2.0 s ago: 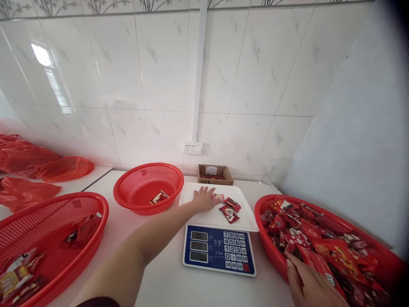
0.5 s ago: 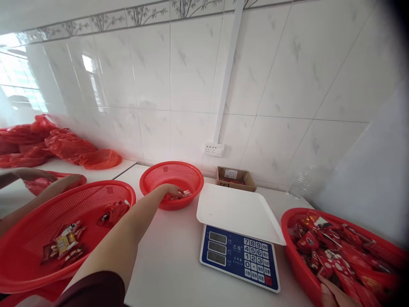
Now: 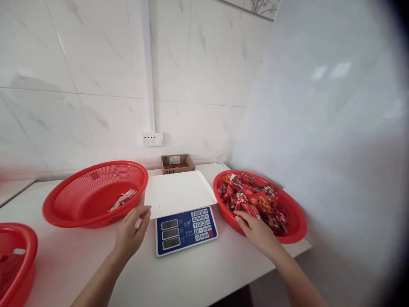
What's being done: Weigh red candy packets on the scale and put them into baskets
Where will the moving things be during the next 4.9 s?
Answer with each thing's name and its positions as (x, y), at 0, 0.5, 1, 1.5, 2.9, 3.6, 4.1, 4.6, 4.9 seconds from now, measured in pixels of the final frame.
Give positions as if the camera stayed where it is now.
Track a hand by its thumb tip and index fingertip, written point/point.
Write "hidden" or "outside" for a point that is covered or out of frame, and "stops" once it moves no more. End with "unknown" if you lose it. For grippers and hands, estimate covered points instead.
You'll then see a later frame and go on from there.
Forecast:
square orange-red candy packet: hidden (258, 199) (246, 194) (177, 187) stops
red and white candy packet: hidden hidden hidden hidden hidden hidden (273, 200) (223, 191) (193, 185)
left hand: (147, 212)/(148, 207) (143, 223)/(143, 220) (144, 223)/(145, 221) (143, 223)/(144, 221) (144, 223)/(144, 220) (142, 223)/(143, 220) (142, 223)/(143, 221) (141, 223)/(145, 221) (139, 221)/(143, 220)
right hand: (237, 216)/(232, 213) (247, 222)/(241, 202) (248, 192)/(245, 186) (205, 181)/(206, 169) (254, 225)/(248, 207) (259, 225)/(251, 214) (268, 204)/(264, 197) unknown

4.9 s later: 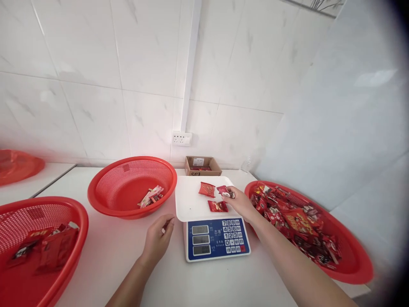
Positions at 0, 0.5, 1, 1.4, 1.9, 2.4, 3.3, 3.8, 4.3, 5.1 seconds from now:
red and white candy packet: (225, 191) (227, 191) (219, 198) (218, 199) stops
small red and cream candy packet: hidden hidden hidden hidden hidden (303, 237) (200, 207) stops
right hand: (223, 196)/(222, 190) (220, 192)/(221, 186) (211, 200)/(211, 189) (204, 200)/(203, 189) (290, 238)/(292, 232) (300, 234)/(300, 235) (243, 205)/(239, 199) unknown

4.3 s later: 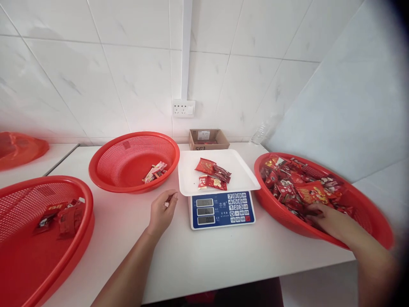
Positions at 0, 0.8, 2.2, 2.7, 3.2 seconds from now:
small dark red candy packet: hidden (322, 211) (212, 182) stops
right hand: (309, 212)/(307, 210) (319, 208)/(316, 209) (258, 182)/(255, 172) unknown

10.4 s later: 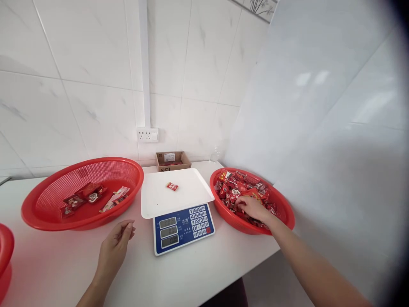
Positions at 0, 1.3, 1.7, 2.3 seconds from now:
large red and gold candy packet: (252, 195) (252, 195) (253, 198) (197, 192)
right hand: (240, 204)/(234, 204) (207, 180)/(206, 171) (259, 198)/(256, 193) (196, 185)/(197, 175)

